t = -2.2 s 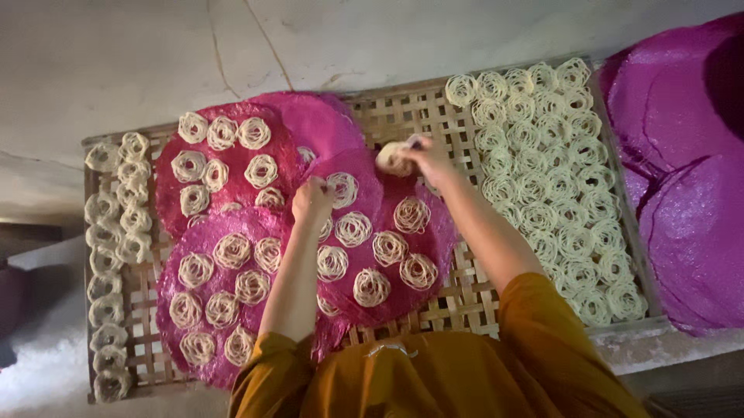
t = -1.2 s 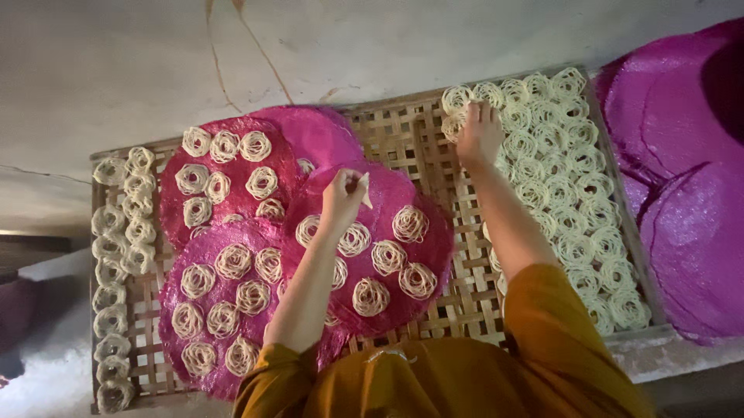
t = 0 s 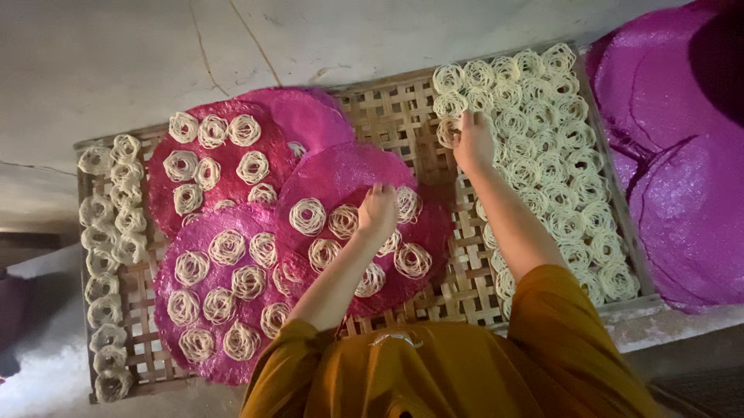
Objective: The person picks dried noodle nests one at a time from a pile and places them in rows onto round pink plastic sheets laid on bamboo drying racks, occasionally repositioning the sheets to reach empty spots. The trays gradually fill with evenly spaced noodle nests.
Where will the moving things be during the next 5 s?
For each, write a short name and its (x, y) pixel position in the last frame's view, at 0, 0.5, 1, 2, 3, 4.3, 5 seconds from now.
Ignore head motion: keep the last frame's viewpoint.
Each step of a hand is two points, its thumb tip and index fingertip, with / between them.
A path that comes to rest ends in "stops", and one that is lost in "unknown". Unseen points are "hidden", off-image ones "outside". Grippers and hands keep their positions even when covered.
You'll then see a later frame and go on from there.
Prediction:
pale noodle nest: (406, 204) (431, 208) (450, 159) (459, 154) stops
pale noodle nest: (344, 222) (344, 222) (349, 214) (406, 212) (460, 176) stops
pale noodle nest: (388, 240) (388, 240) (388, 240) (388, 240) (388, 240) (480, 194) (462, 200)
left hand: (390, 201)/(389, 193) (427, 213)/(421, 209) (351, 220)/(346, 197) (418, 231)/(416, 214) (375, 225)/(370, 217) (408, 244)/(402, 227) (415, 242)/(412, 234)
right hand: (458, 133)/(468, 107) (441, 209)/(438, 201) (455, 151)/(453, 148) (425, 200)/(409, 205) (463, 173)/(466, 153) (480, 182)/(477, 170) (466, 200)/(468, 176)

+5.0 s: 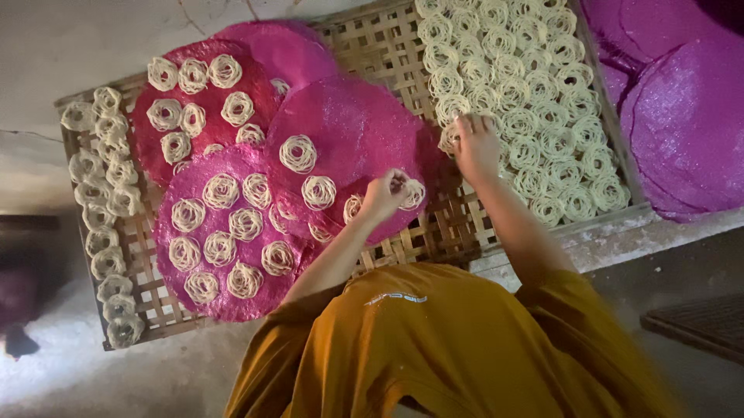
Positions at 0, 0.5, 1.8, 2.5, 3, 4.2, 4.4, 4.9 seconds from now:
pale noodle nest: (410, 194) (453, 194) (465, 165) stops
pale noodle nest: (355, 209) (355, 209) (404, 225) (464, 196) (467, 194) stops
left hand: (410, 188)/(406, 181) (452, 227)/(462, 207) (399, 228)/(397, 216) (367, 222)/(371, 206) (332, 212)/(332, 198) (306, 202)/(297, 188) (307, 191)/(301, 189) (334, 199)/(329, 189)
right hand: (458, 140)/(459, 114) (461, 184)/(452, 183) (417, 217)/(405, 223) (471, 187)/(472, 181) (472, 193)/(472, 183) (477, 213)/(485, 203) (449, 215)/(451, 206) (388, 227)/(385, 219)

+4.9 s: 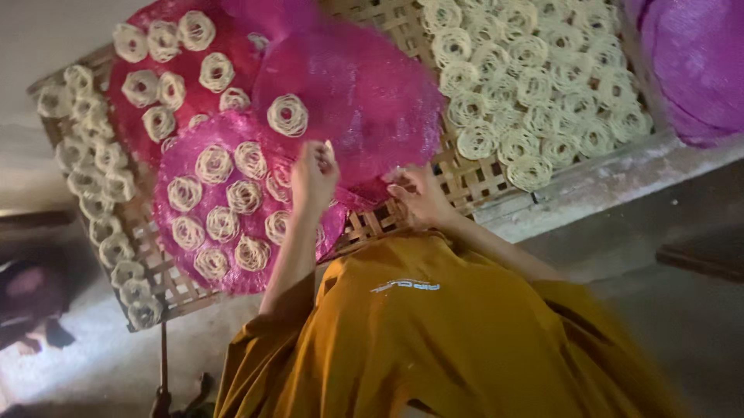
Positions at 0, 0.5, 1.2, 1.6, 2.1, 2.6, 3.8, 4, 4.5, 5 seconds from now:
pale noodle nest: (327, 154) (458, 174) (482, 168) (486, 163) stops
pale noodle nest: (287, 115) (287, 115) (287, 115) (287, 115) (296, 120) (338, 159) (486, 189) (489, 189) hidden hidden
left hand: (333, 163)/(327, 153) (417, 200)/(419, 180) (405, 194)/(408, 178) (287, 117)/(282, 102) (295, 123)/(287, 115) (350, 181)/(348, 165) (470, 188)/(472, 177) (466, 187)/(466, 175) (373, 159)/(370, 148) (297, 167)/(290, 161)
right hand: (392, 186)/(388, 179) (467, 165)/(456, 159) (491, 170)/(494, 149) (468, 163)/(472, 144) (405, 170)/(402, 155) (359, 152)/(352, 160) (491, 192)/(493, 179) (491, 191)/(495, 177) (444, 172)/(445, 157) (312, 164)/(312, 143)

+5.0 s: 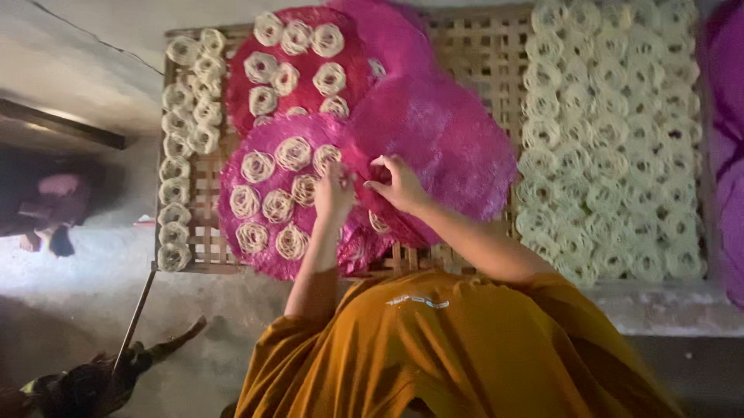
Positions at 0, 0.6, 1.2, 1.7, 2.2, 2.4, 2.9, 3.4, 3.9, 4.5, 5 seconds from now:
round dark pink plastic sheet: (430, 159) (464, 153) outside outside stops
round magenta plastic sheet: hidden (390, 165) (390, 165) (390, 165) (413, 168) (416, 168) (423, 155) (413, 136) stops
pale noodle nest: hidden (389, 111) (389, 111) (389, 111) (389, 111) (398, 111) (436, 106) (519, 29) (512, 30) (515, 23) (515, 23)
pale noodle nest: hidden (413, 115) (413, 115) (413, 115) (413, 115) (413, 115) (413, 115) (413, 115) (413, 115) (440, 107) (499, 68)
left hand: (352, 180)/(348, 172) (357, 182)/(341, 157) (330, 177)/(318, 155) (330, 170)/(312, 148) (361, 124)/(351, 113) (379, 128)/(379, 124) (379, 118)/(377, 113) (358, 125)/(349, 109) (392, 120)/(381, 102) (442, 125)/(437, 108) (441, 150)/(439, 130)
right hand: (369, 183)/(376, 165) (502, 145)/(509, 158) outside outside (420, 125)/(421, 112) (399, 124)/(406, 119) (453, 113)/(446, 115) (508, 36)/(511, 37) (517, 36)/(526, 27) (441, 105)/(435, 115) (502, 59)/(501, 54)

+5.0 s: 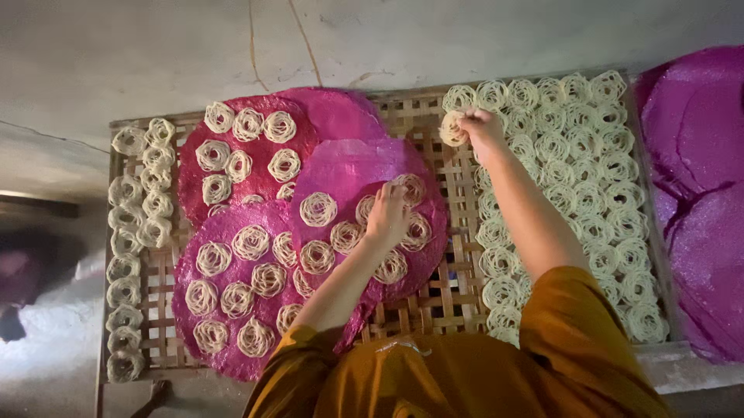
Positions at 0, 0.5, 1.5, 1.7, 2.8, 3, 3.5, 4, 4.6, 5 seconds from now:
round magenta plastic sheet: (369, 221) (369, 221) (369, 221) (369, 221) (369, 221) (369, 221) (384, 218) (402, 217) (346, 217) (347, 215)
pale noodle nest: (408, 189) (410, 191) (468, 158) (459, 146) stops
pale noodle nest: (367, 211) (367, 211) (367, 211) (367, 211) (452, 198) (464, 179) (461, 169) stops
pale noodle nest: (317, 209) (317, 209) (317, 209) (317, 209) (317, 209) (317, 209) (317, 209) (370, 220) (469, 189) (462, 191)
left hand: (407, 208)/(403, 187) (393, 195)/(391, 176) (378, 213)/(364, 187) (368, 213)/(358, 193) (399, 225)/(395, 206) (331, 215)/(309, 198) (316, 218)/(310, 216) (353, 219)/(352, 212) (285, 229)/(286, 225) (284, 252)/(287, 250)
right hand: (456, 118)/(454, 113) (460, 129)/(467, 106) (466, 154)/(462, 152) (465, 140)/(468, 136) (458, 192)/(451, 193) (466, 171)/(462, 167) (463, 168)/(468, 148) (366, 211)/(371, 195) (474, 175)/(473, 176) (473, 182)/(474, 175)

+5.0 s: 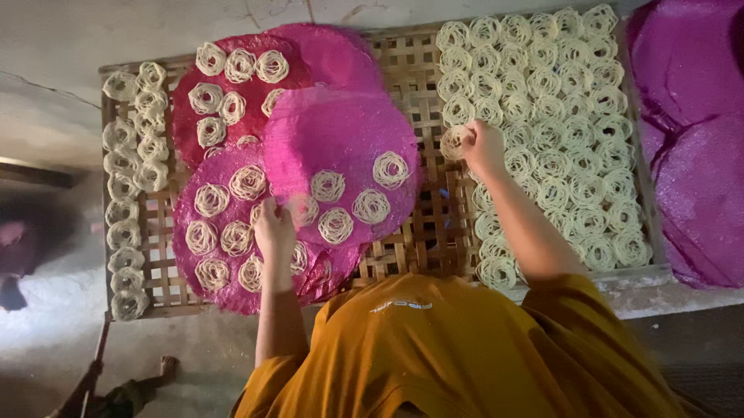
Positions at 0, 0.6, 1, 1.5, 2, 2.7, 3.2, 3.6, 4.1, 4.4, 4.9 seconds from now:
round magenta plastic sheet: (342, 165) (370, 158) (374, 155) (347, 160) (337, 164) (337, 164) (357, 165) (369, 167) (356, 166) (345, 167) (374, 159)
pale noodle nest: (301, 210) (372, 185) (378, 196) (457, 168) stops
pale noodle nest: (391, 170) (391, 170) (391, 170) (391, 170) (391, 170) (387, 173) (413, 186) (454, 196) (457, 195) (459, 191) (462, 192)
left hand: (281, 207)/(283, 206) (347, 186)/(352, 184) (365, 196)/(369, 195) (283, 200)/(287, 199) (352, 184)/(346, 164) (371, 164)/(365, 155) (402, 197)/(393, 179) (313, 194)/(308, 179) (295, 196)/(284, 183) (288, 201)/(289, 203) (348, 191)/(349, 179)
right hand: (467, 134)/(468, 128) (375, 188)/(376, 176) (379, 199)/(383, 184) (459, 156)/(454, 163) (463, 163)/(470, 150) (414, 188)/(417, 176) (416, 182)/(412, 182) (472, 190)/(465, 187) (465, 190)/(468, 185) (470, 187)/(478, 177) (383, 196)/(384, 179)

